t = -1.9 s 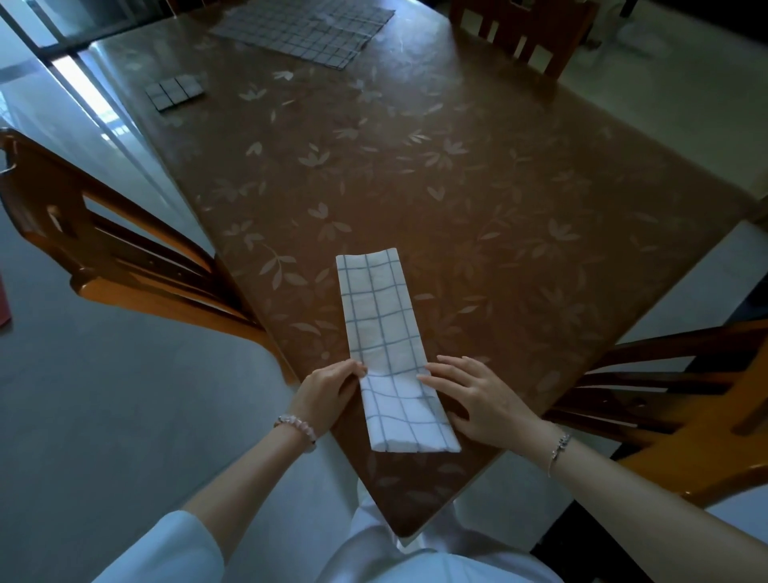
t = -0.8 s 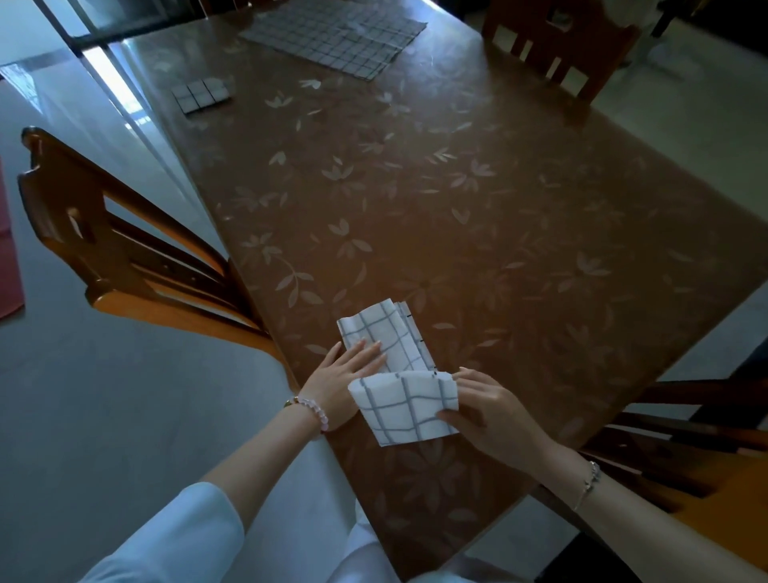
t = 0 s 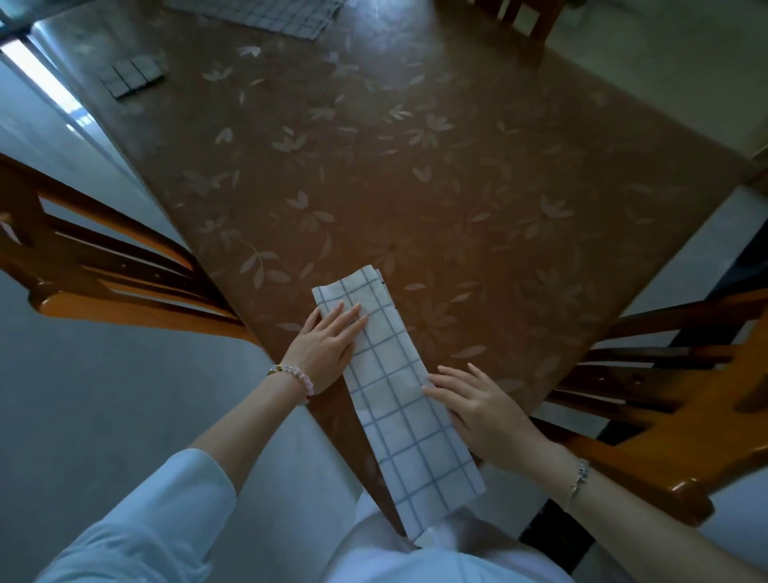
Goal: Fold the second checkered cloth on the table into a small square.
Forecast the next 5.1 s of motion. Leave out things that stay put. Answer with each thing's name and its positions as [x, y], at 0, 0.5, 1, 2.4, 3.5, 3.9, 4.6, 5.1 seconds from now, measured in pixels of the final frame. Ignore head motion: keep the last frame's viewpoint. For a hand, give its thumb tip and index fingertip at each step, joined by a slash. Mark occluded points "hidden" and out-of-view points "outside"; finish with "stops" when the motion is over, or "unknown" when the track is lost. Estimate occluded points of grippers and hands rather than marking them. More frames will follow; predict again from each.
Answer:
white checkered cloth: [394, 397] [393, 397] [393, 394] [371, 342] [369, 322] [375, 322] stops
left hand: [355, 340]/[366, 311] [356, 346]/[368, 311] [349, 422]/[365, 382] [346, 418]/[372, 387] [320, 302]/[321, 291] [338, 296]/[334, 291] [341, 299]/[339, 295] [338, 294]/[331, 289]
right hand: [449, 407]/[426, 388] [434, 414]/[415, 388] [443, 418]/[417, 385] [406, 349]/[402, 339] [380, 294]/[391, 281] [400, 288]/[404, 275] [404, 308]/[394, 283] [403, 306]/[390, 280]

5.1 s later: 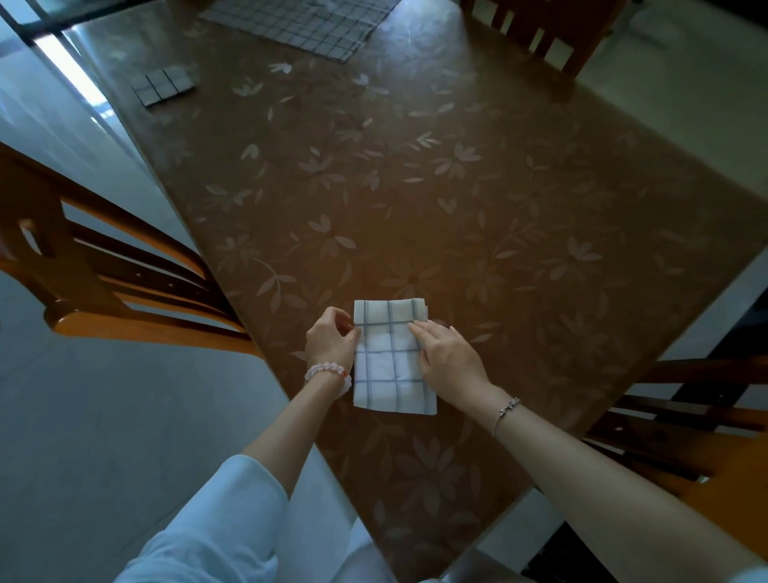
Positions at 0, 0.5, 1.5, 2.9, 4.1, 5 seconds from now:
white checkered cloth: [392, 357] [394, 357] [396, 359] [394, 357] [406, 421] [401, 403]
left hand: [356, 325]/[349, 319] [330, 358]/[349, 366] [381, 373]/[381, 355] [384, 408]/[379, 368] [371, 474]/[372, 478] [365, 444]/[371, 434]
right hand: [422, 344]/[410, 315] [437, 345]/[409, 321] [433, 348]/[410, 322] [407, 353]/[407, 318] [447, 475]/[424, 450] [439, 444]/[429, 430]

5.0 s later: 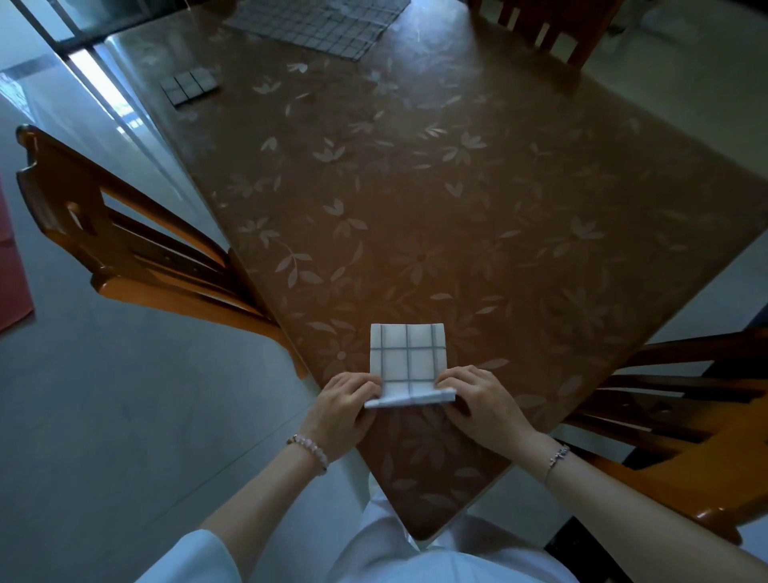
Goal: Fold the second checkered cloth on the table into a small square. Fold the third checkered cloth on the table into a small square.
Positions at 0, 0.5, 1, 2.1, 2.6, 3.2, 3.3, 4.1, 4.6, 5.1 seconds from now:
white checkered cloth: [409, 367] [409, 349] [408, 348] [409, 351] [393, 363] stops
left hand: [375, 403]/[381, 395] [374, 351]/[368, 351] [381, 368]/[397, 337] [369, 355]/[355, 333] [260, 341]/[280, 348] outside outside outside outside outside
right hand: [445, 405]/[436, 392] [438, 352]/[444, 348] [436, 360]/[419, 336] [442, 365]/[436, 331] [356, 318]/[348, 337] outside outside outside outside outside

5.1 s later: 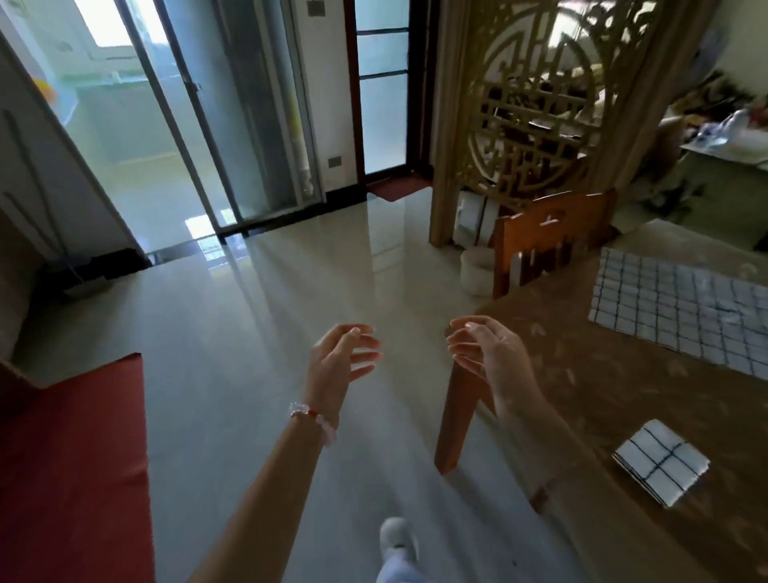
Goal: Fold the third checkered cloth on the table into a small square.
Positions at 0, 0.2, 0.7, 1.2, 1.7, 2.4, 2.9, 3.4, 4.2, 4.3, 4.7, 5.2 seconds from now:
white checkered cloth: [684, 310] [684, 310] [684, 310] [684, 310] [684, 310] [684, 310] [690, 311] [688, 322] [660, 320] [660, 319] [655, 320] [647, 325]
left hand: [357, 331]/[376, 333] [365, 253]/[380, 256] [392, 177]/[402, 179] [451, 147]/[457, 152] [558, 148]/[561, 157] [673, 206]/[669, 210] [665, 247]/[682, 257] [642, 255]/[661, 268] [593, 265]/[602, 277] [605, 263]/[618, 274] [607, 260]/[627, 271] [599, 259]/[609, 269]
right hand: [468, 326]/[449, 328] [456, 266]/[440, 266] [458, 182]/[447, 181] [499, 175]/[492, 172] [586, 196]/[582, 190] [643, 237]/[645, 234] [635, 256]/[648, 269] [606, 261]/[607, 277] [598, 275]/[620, 286] [594, 270]/[618, 279] [588, 257]/[604, 279] [576, 263]/[581, 282]

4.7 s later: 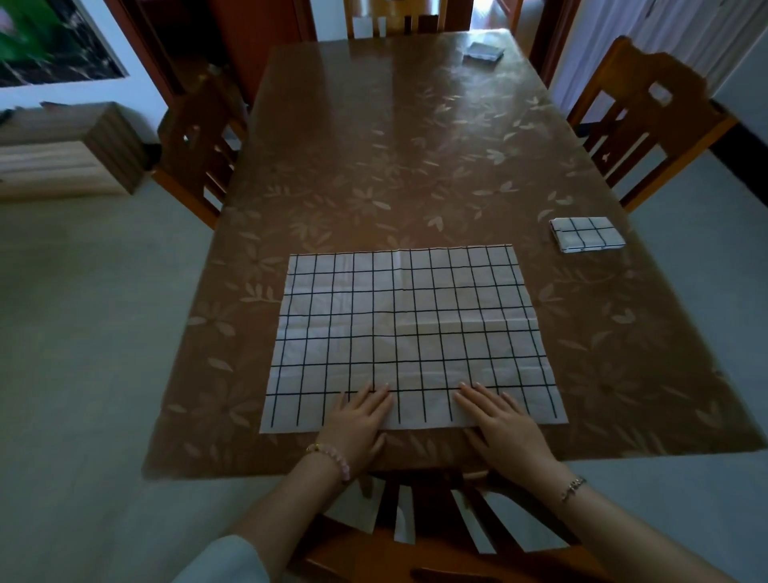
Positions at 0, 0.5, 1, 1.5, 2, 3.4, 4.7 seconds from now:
white checkered cloth: [407, 333] [413, 338] [413, 334] [412, 317] [404, 304] [408, 300] [405, 293]
left hand: [387, 430]/[392, 388] [367, 457]/[387, 421] [332, 408]/[354, 375] [322, 359]/[321, 361] [324, 261]/[325, 262] [331, 258]/[330, 243] [316, 311]/[307, 288]
right hand: [466, 425]/[455, 387] [470, 441]/[466, 417] [488, 461]/[469, 412] [487, 357]/[481, 356] [467, 251]/[465, 256] [450, 251]/[451, 233] [496, 302]/[506, 281]

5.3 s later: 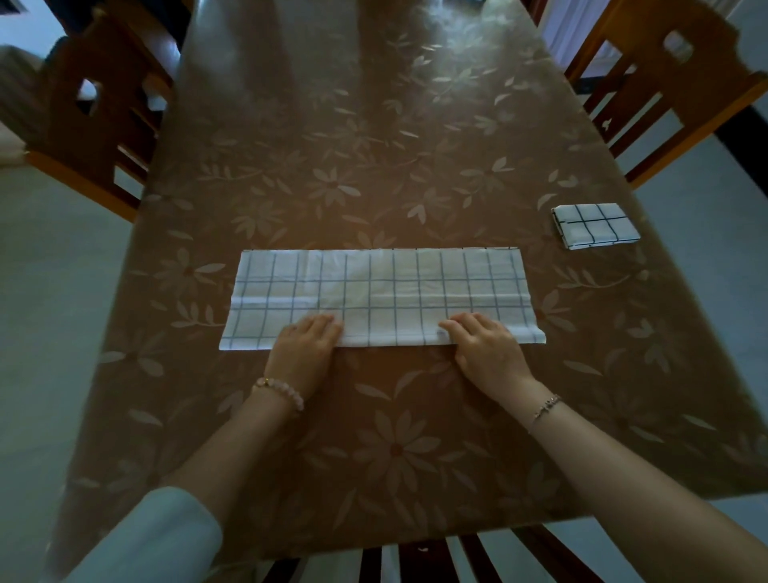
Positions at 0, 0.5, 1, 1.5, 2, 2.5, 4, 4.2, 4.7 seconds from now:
white checkered cloth: [382, 297] [393, 363] [399, 412] [396, 399] [394, 386] [395, 377] stops
left hand: [324, 348]/[330, 334] [288, 437]/[301, 411] [291, 490]/[297, 481] [284, 413]/[282, 413] [294, 365]/[291, 365] [293, 364]/[288, 362] [271, 393]/[263, 352] [273, 386]/[262, 348] [372, 425]/[376, 416]
right hand: [462, 345]/[448, 328] [494, 410]/[487, 408] [508, 472]/[504, 472] [494, 389]/[493, 389] [480, 354]/[481, 352] [477, 339]/[479, 335] [506, 376]/[514, 336] [506, 375]/[515, 334] [466, 359]/[460, 338]

